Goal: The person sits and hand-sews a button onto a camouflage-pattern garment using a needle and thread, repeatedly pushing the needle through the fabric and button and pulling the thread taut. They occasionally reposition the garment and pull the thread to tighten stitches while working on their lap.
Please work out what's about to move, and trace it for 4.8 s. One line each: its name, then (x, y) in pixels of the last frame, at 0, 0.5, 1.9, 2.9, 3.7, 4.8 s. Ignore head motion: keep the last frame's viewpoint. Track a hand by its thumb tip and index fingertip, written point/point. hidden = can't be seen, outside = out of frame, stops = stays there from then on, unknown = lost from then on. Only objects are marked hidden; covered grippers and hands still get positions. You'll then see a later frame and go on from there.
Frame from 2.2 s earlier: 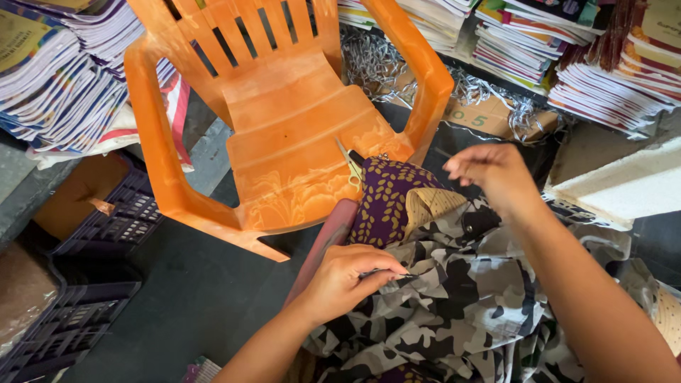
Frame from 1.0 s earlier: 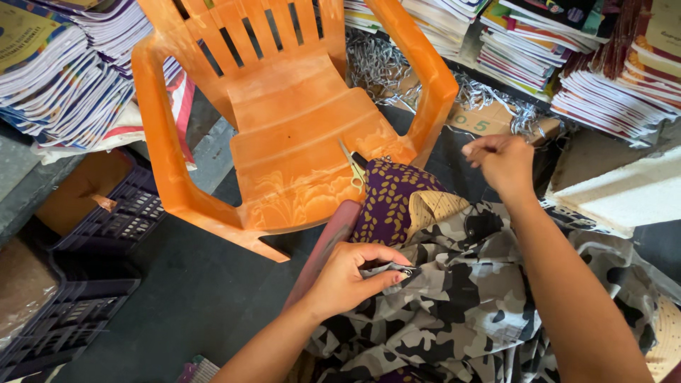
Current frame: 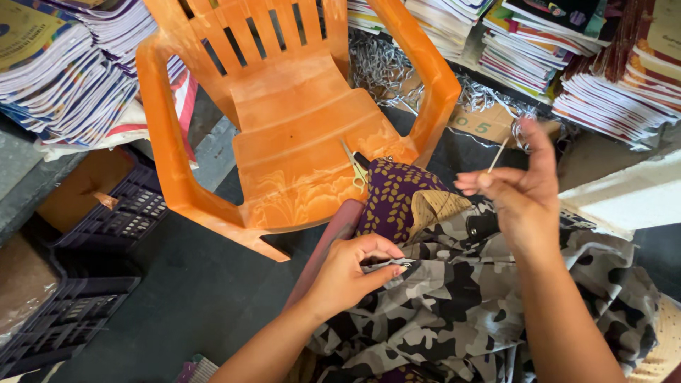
sewing needle with thread: (497, 156) (409, 251) (422, 274) (413, 271) hidden hidden
left hand: (398, 272)/(397, 258) (396, 271)/(396, 259) (409, 288)/(404, 286) (397, 283)/(397, 266) (400, 279)/(411, 265) (406, 282)/(407, 265)
right hand: (486, 179)/(516, 131) (429, 238)/(416, 231) (440, 270)/(430, 260) (440, 280)/(417, 274) (437, 276)/(415, 270) (435, 279)/(413, 273)

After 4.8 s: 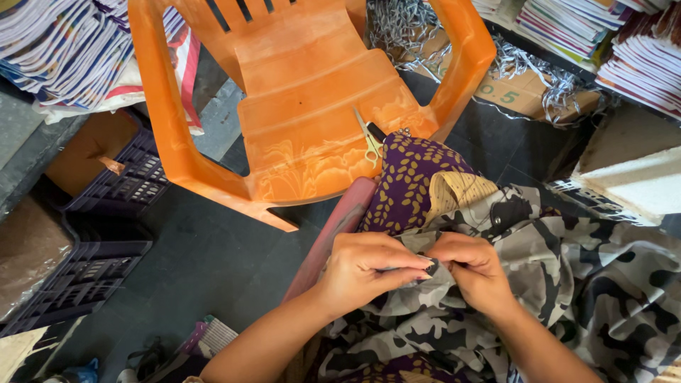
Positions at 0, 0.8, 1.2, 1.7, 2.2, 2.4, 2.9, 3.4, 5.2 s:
camouflage-pattern garment: (502, 296) (505, 296) (508, 296) (508, 297) (509, 298) (510, 300) (520, 314) (527, 321) (500, 316)
sewing needle with thread: hidden hidden hidden hidden (429, 256) (429, 255) (430, 260) (443, 275) hidden
small black button: (431, 269) (430, 272) (431, 274) (429, 273) (427, 267) (431, 267) (429, 258) (437, 264) (424, 250)
left hand: (422, 278)/(424, 261) (423, 280)/(423, 264) (421, 281)/(424, 265) (419, 280)/(421, 265) (419, 276)/(420, 262) (420, 275)/(422, 261) (419, 265)/(424, 251) (428, 272)/(429, 259) (425, 258)/(426, 239)
right hand: (451, 269)/(428, 263) (435, 268)/(425, 265) (449, 269)/(432, 262) (444, 268)/(428, 265) (430, 255)/(426, 255) (428, 254)/(421, 254) (424, 261)/(436, 260) (438, 272)/(449, 277) outside/(675, 377)

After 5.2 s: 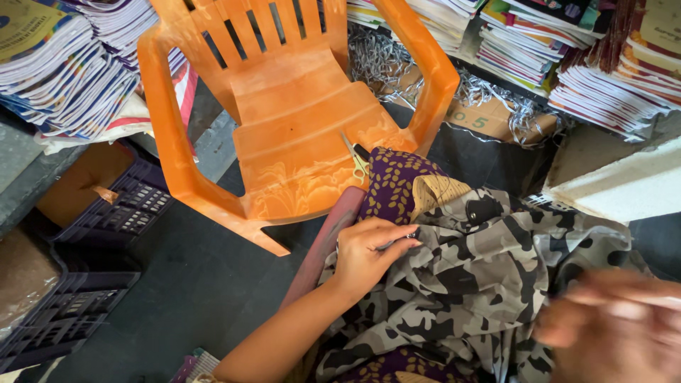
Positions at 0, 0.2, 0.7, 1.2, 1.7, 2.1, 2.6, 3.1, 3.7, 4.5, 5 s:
camouflage-pattern garment: (479, 285) (485, 289) (473, 293) (488, 290) (479, 275) (482, 287) (483, 289) (480, 287) (475, 278) (468, 268) (469, 271)
sewing needle with thread: hidden hidden (445, 234) (428, 217) hidden hidden hidden hidden (415, 235) stops
left hand: (413, 243)/(412, 225) (411, 236)/(410, 218) (409, 239)/(406, 221) (408, 239)/(406, 220) (407, 234)/(405, 218) (405, 230)/(405, 215) (403, 228)/(404, 213) (399, 226)/(403, 212) (402, 235)/(406, 219) (406, 236)/(409, 220) (406, 239)/(410, 224)
right hand: (607, 309)/(609, 300) (679, 323)/outside (479, 257)/(467, 239) (416, 240)/(421, 231) (438, 334)/(441, 328) outside (534, 374)/(540, 357) (542, 315)/(551, 279) (427, 253)/(425, 241) stops

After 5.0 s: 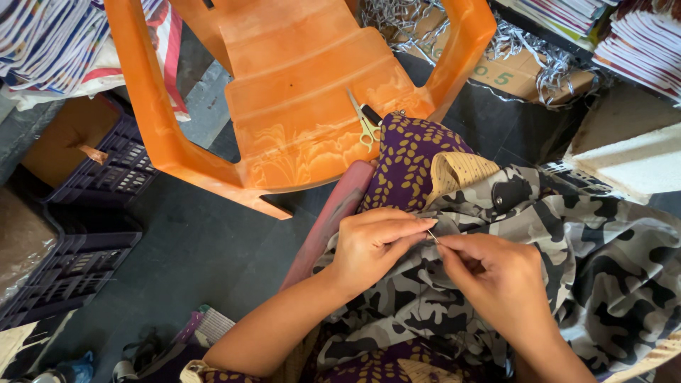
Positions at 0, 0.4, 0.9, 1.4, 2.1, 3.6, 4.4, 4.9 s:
camouflage-pattern garment: (500, 282) (501, 285) (502, 283) (503, 286) (504, 286) (502, 293) stops
sewing needle with thread: (432, 235) (431, 238) (430, 238) (429, 237) (428, 234) (425, 229) (440, 199) (520, 107)
small black button: hidden hidden (422, 230) (423, 230) (428, 233) (422, 237) (428, 243) (426, 244)
left hand: (424, 236)/(431, 220) (420, 235)/(432, 224) (408, 231)/(404, 204) (413, 231)/(402, 207) (420, 235)/(408, 221) (412, 236)/(393, 198) (415, 242)/(397, 199) (410, 242)/(395, 199)
right hand: (444, 252)/(445, 238) (442, 251)/(442, 239) (440, 251)/(440, 239) (439, 251)/(440, 239) (435, 242)/(430, 238) (440, 245)/(463, 217) (447, 176)/(443, 183) (529, 107)/(527, 108)

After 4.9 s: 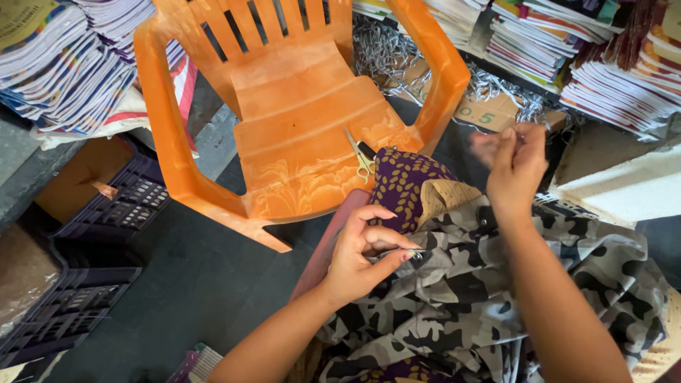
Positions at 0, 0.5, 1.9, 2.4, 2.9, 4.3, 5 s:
sewing needle with thread: (492, 138) (421, 233) (424, 204) (448, 172) (424, 204) (431, 186) (420, 214)
right hand: (499, 139)/(498, 139) (449, 223)/(430, 224) (436, 243)/(418, 229) (455, 169)/(454, 166) (445, 234)/(420, 222) (441, 183)/(438, 181) (426, 252)/(413, 238)

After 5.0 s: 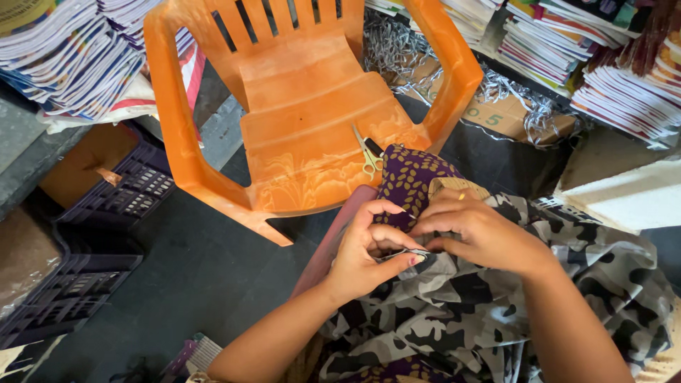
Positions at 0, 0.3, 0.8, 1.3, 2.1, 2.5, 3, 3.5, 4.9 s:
camouflage-pattern garment: (490, 300) (490, 298) (489, 295) (495, 281) (487, 271) (488, 280) (486, 285) (490, 287) (515, 306)
sewing needle with thread: (426, 211) (427, 204) (499, 172) (437, 250) (429, 241) (427, 251) (428, 253) (424, 251) (423, 250)
left hand: (412, 258)/(398, 211) (411, 258)/(394, 209) (411, 258)/(397, 212) (419, 258)/(412, 228) (416, 250)/(429, 242) (421, 257)/(425, 243) (420, 260)/(423, 246) (415, 259)/(420, 246) (414, 251)/(419, 240)
right hand: (430, 249)/(418, 234) (438, 221)/(433, 217) (507, 165)/(500, 154) (454, 240)/(444, 233) (441, 242)/(435, 237) (448, 252)/(433, 245) (445, 252)/(432, 247) (436, 250)/(426, 244) (425, 251)/(428, 249)

